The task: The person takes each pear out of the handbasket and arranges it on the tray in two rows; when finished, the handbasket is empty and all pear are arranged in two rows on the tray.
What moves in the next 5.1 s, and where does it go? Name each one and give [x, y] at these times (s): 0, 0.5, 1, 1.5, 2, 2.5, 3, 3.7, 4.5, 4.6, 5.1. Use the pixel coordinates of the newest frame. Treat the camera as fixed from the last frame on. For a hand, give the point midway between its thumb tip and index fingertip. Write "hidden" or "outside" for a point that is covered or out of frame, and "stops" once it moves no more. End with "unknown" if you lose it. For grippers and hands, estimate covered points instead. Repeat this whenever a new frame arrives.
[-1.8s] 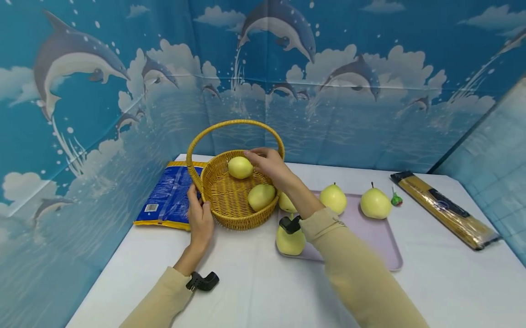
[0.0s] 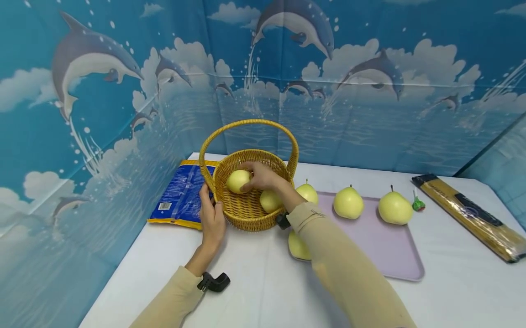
yellow pear: [240, 181] [240, 186] [268, 185] [327, 199] [364, 237] [362, 249] [360, 251] stops
right hand: [247, 179] [244, 184] [273, 182] [330, 200] [367, 235] [367, 240] [370, 241] [378, 229] [318, 185] [309, 179] [285, 172]

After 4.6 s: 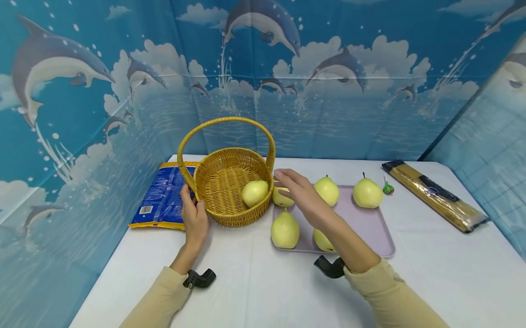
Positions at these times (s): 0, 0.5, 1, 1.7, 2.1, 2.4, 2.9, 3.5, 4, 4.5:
yellow pear: [255, 192] [255, 192] [247, 195] [224, 202] [224, 201] [227, 194] [258, 188] [339, 200] [371, 218] [374, 233]
right hand: [284, 171] [262, 167] [252, 171] [232, 200] [231, 197] [234, 188] [267, 183] [349, 193] [381, 211] [383, 227]

